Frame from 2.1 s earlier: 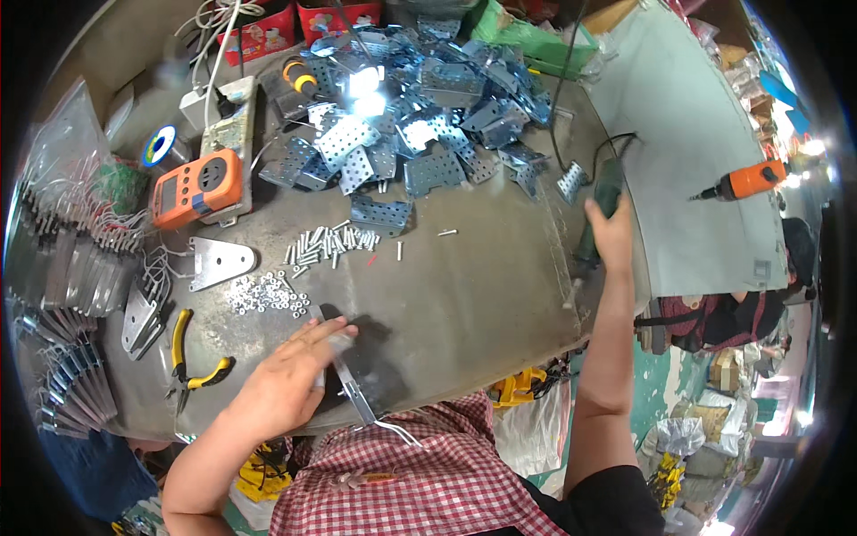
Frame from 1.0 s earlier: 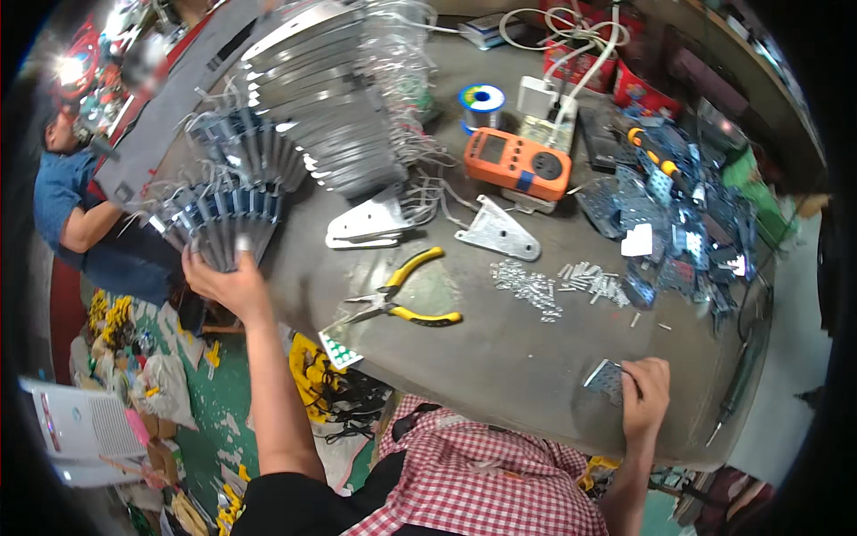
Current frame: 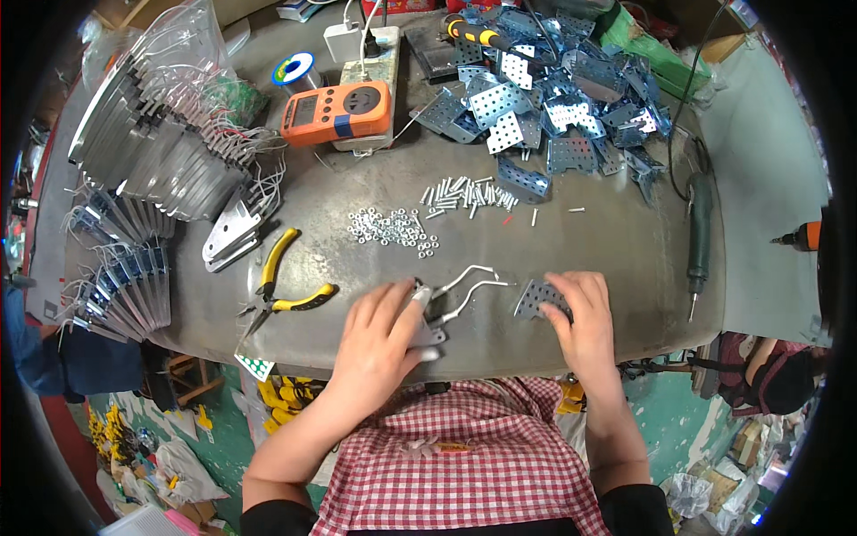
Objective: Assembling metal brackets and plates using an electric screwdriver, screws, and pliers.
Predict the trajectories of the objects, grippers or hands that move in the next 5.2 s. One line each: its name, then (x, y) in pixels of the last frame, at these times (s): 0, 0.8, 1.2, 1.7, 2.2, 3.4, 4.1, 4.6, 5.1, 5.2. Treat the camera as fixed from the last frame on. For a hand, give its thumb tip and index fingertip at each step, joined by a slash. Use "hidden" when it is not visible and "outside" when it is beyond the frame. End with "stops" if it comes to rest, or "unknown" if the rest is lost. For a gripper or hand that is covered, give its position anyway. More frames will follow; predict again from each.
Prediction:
tapered silver plate with white wires: (420, 331) (446, 347) (446, 333) (456, 335) (451, 320) (560, 282) (502, 325) (511, 303) (455, 336) (451, 336)
perforated blue metal bracket: (540, 300) (459, 304) (452, 279) (469, 294) (456, 259) hidden hidden hidden (471, 280) (467, 281)
perforated blue metal bracket: (524, 181) (524, 181) (524, 181) (524, 181) (524, 181) (548, 241) (481, 280) (496, 258) (444, 280) (440, 282)
small silver screw: (577, 209) (524, 264) (490, 297) hidden hidden hidden hidden hidden hidden hidden
small silver screw: (534, 217) (534, 217) (534, 217) (534, 217) (480, 272) hidden hidden hidden hidden hidden
left hand: (412, 348)/(414, 302) (446, 318)/(470, 312) (442, 296)/(461, 294) (452, 317)/(459, 306) (437, 293)/(448, 260) (511, 235)/(522, 207) (454, 273)/(462, 238) (478, 294)/(471, 273) (448, 326)/(440, 331) (442, 329)/(434, 335)
right hand: (548, 306)/(551, 285) (564, 242)/(568, 225) (504, 300)/(504, 288) (483, 315)/(497, 282) (488, 274)/(489, 255) (565, 299)/(574, 231) (520, 348)/(505, 266) (504, 340)/(522, 268) (693, 249)/(709, 225) (689, 247)/(707, 223)

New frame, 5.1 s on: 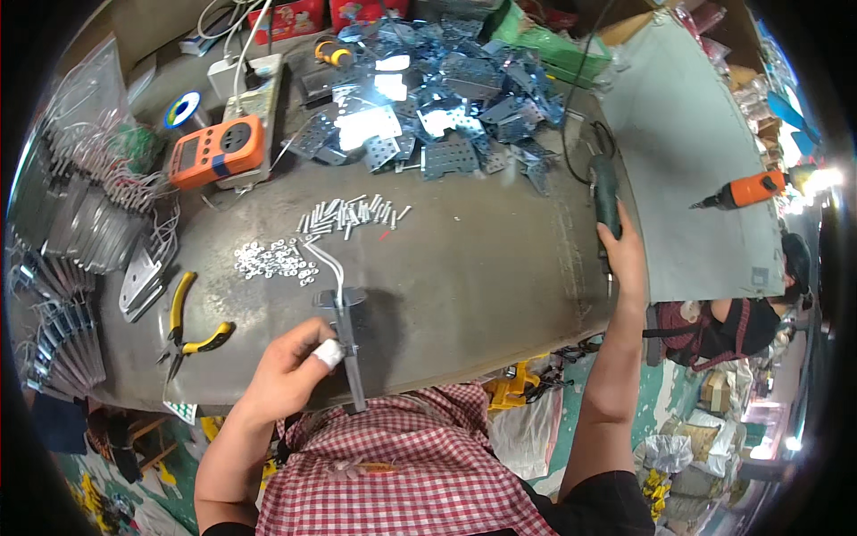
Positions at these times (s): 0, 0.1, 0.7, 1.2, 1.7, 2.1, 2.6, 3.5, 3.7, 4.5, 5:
dark green electric screwdriver: (607, 205) (603, 208) (524, 291) (506, 311) (495, 317) (495, 313) (495, 313) (493, 316) (493, 310) (516, 303) (507, 292)
tapered silver plate with white wires: (349, 356) (346, 357) (359, 363) (357, 364) (356, 363) (356, 363) (356, 363) (355, 364) (358, 361) (361, 341) (351, 349)
perforated blue metal bracket: (356, 299) (352, 301) (367, 303) (365, 304) (364, 301) (364, 301) (364, 301) (359, 308) (362, 311) (375, 295) (362, 289)
perforated blue metal bracket: (328, 303) (325, 306) (337, 306) (336, 306) (333, 304) (333, 304) (333, 304) (330, 311) (334, 314) (346, 293) (335, 310)
left hand: (339, 348)/(335, 354) (334, 352)/(330, 358) (346, 356)/(344, 359) (344, 359)/(342, 360) (311, 321)/(306, 311) (299, 311)/(298, 289) (319, 343)/(302, 332) (349, 379)/(334, 350) (348, 383)/(336, 351) (369, 379)/(340, 347) (351, 363)/(324, 310)
right hand: (604, 230)/(619, 203) (598, 228)/(617, 201) (532, 308)/(524, 236) (563, 291)/(535, 256) (547, 296)/(522, 264) (549, 294)/(524, 261) (546, 293)/(521, 261) (541, 300)/(523, 274) (542, 299)/(526, 272) (578, 299)/(562, 252) (556, 289)/(543, 248)

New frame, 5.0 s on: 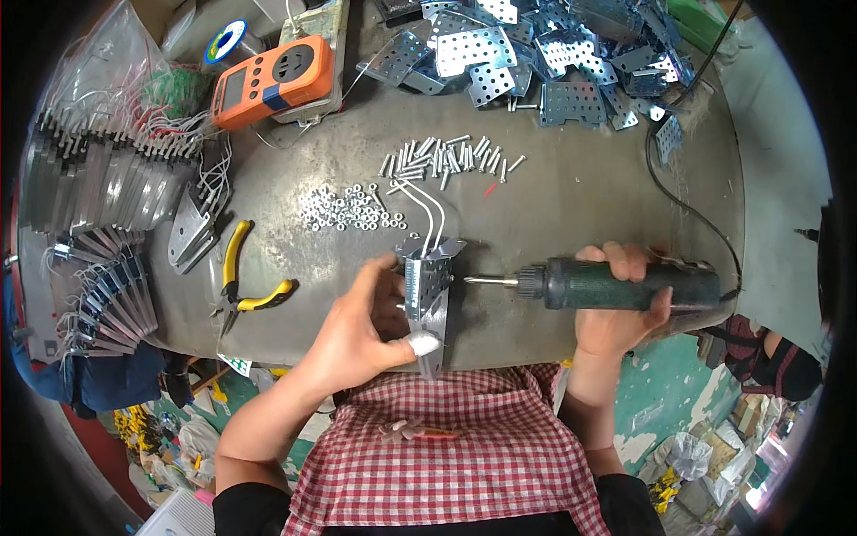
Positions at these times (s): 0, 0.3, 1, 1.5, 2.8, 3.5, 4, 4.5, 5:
dark green electric screwdriver: (619, 285) (607, 282) (613, 313) (611, 318) (632, 320) (618, 322) stops
tapered silver plate with white wires: (431, 322) (431, 324) (473, 311) (468, 306) (468, 306) (468, 306) (468, 306) (460, 313) (470, 306)
perforated blue metal bracket: (451, 251) (452, 249) (474, 328) (490, 391) stops
perforated blue metal bracket: (416, 275) (418, 275) (457, 377) (465, 387) (465, 387) (465, 387) (465, 387) (456, 387) (463, 386)
left hand: (428, 338)/(403, 270) (430, 345)/(421, 279) (444, 361)/(462, 344) (409, 293)/(416, 274) (448, 352)/(444, 330) (455, 360)/(449, 340) (451, 353)/(444, 340) (456, 362)/(440, 338) (471, 358)/(451, 333)
right hand: (670, 298)/(666, 243) (655, 289)/(652, 239) (672, 310)/(659, 266) (667, 313)/(653, 274) (688, 321)/(678, 277) (673, 320)/(659, 280) (670, 321)/(658, 281) (670, 324)/(659, 282) (672, 326)/(665, 291)

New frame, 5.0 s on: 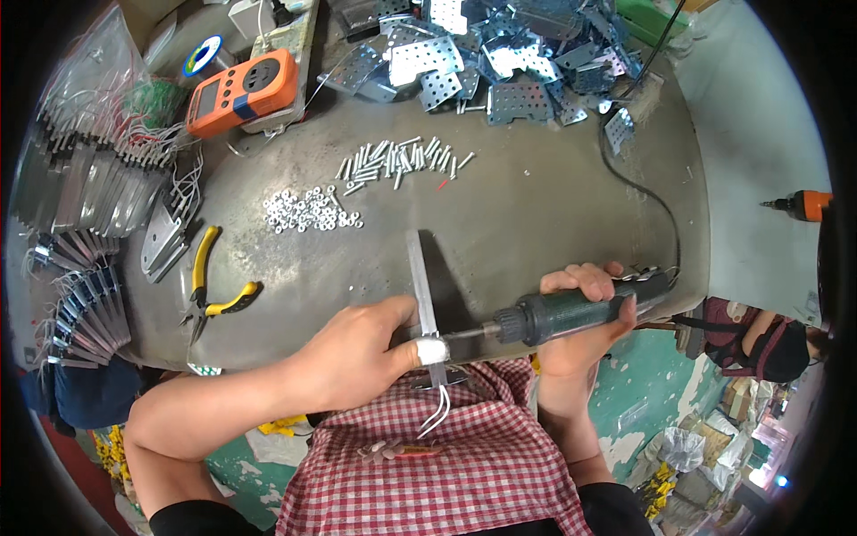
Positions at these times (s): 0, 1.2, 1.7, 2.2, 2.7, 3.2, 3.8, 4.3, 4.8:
dark green electric screwdriver: (583, 310) (576, 300) (573, 301) (578, 310) (581, 301) (655, 241) (669, 185) stops
yellow-handled pliers: (209, 295) (223, 291) (344, 333) (383, 359) (292, 365) (217, 304) stops
tapered silver plate with white wires: (424, 297) (420, 303) (420, 303) (420, 303) (420, 303) (441, 308) (95, 334) (67, 371) (67, 362)
perforated blue metal bracket: (426, 381) (422, 372) hidden hidden hidden (457, 311) (109, 286) (63, 349) hidden
tapered silver plate with white wires: (159, 240) (159, 240) (159, 240) (159, 240) (159, 240) (159, 240) (159, 240) (159, 240) (176, 252)
perforated blue metal bracket: (619, 129) (619, 129) (619, 129) (619, 129) (619, 129) (619, 129) (602, 169) (584, 209) (465, 305)
left hand: (431, 350)/(411, 328) (241, 307)/(219, 299) (370, 388)/(365, 253) (470, 370)/(438, 368) (282, 372)/(263, 316) (403, 298)/(408, 287) (138, 329)/(123, 330) (97, 346)/(86, 363) (198, 255)/(173, 224)
right hand: (636, 304)/(624, 270) (631, 289)/(613, 252) (632, 288)/(610, 250) (634, 308)/(618, 277) (631, 292)/(613, 256) (683, 215)/(660, 196) (647, 147)/(642, 121) (609, 193)/(604, 177) (515, 283)/(511, 271)

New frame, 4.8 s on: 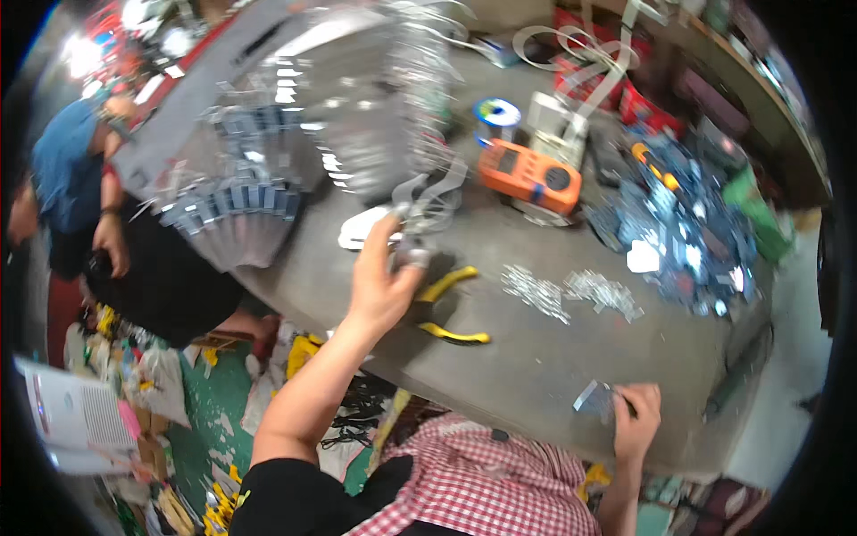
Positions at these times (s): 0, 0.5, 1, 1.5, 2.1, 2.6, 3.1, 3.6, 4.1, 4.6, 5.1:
tapered silver plate with white wires: (406, 248) (511, 378) (499, 366) (512, 361) (482, 349) (510, 368) (578, 383) (678, 351) (671, 362) (600, 407) (593, 405)
perforated blue metal bracket: (596, 399) (531, 338) (516, 329) (524, 339) (489, 299) (519, 320) (595, 317) (695, 322) (689, 323) hidden hidden
perforated blue metal bracket: hidden hidden hidden hidden hidden hidden hidden hidden (592, 323) (587, 346) (585, 367)
left hand: (417, 262)/(408, 223) (516, 353)/(535, 355) (500, 352)/(514, 337) (513, 357)/(519, 338) (477, 321)/(492, 306) (515, 345)/(521, 318) (567, 369)/(573, 337) (661, 374)/(677, 305) (575, 335)/(594, 302) (583, 317)/(591, 309) (569, 359)/(587, 338)
right hand: (618, 400)/(621, 391) (595, 317)/(595, 301) (551, 352)/(555, 343) (554, 361)/(557, 356) (565, 291)/(573, 284) (536, 347)/(538, 330) (564, 360)/(578, 334) (654, 363)/(693, 335) (675, 369)/(682, 336) (605, 424)/(597, 372) (589, 418)/(596, 365)

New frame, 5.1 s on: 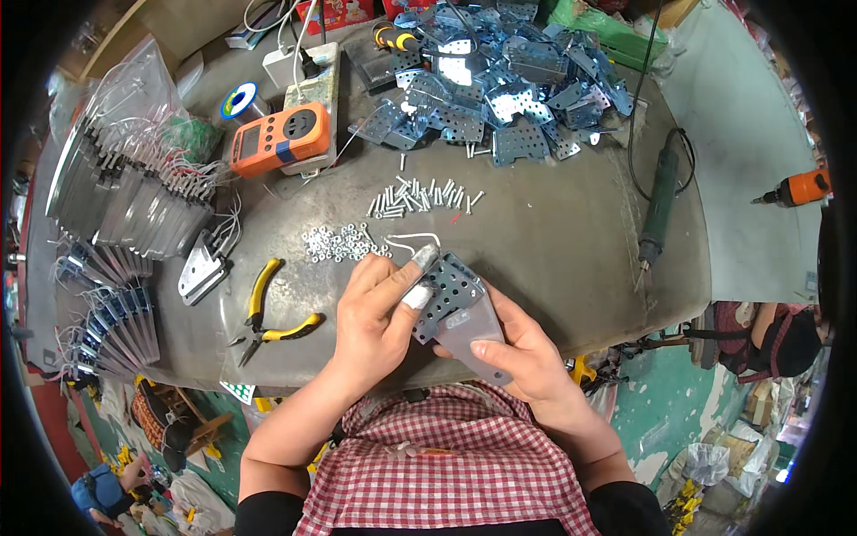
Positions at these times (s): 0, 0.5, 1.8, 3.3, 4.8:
dark green electric screwdriver: (659, 205) (659, 205) (577, 292) stops
tapered silver plate with white wires: (471, 332) (462, 332) (438, 340) stops
perforated blue metal bracket: (445, 292) (445, 288) (416, 279) (410, 278) (410, 286)
left hand: (418, 294)/(424, 263) (415, 285)/(418, 247) (424, 331)/(418, 326) (409, 331)/(394, 316) (422, 358)/(412, 337)
right hand: (477, 347)/(463, 282) (470, 347)/(453, 283) (635, 270)/(610, 243) (621, 273)/(600, 248) (628, 284)/(610, 247)

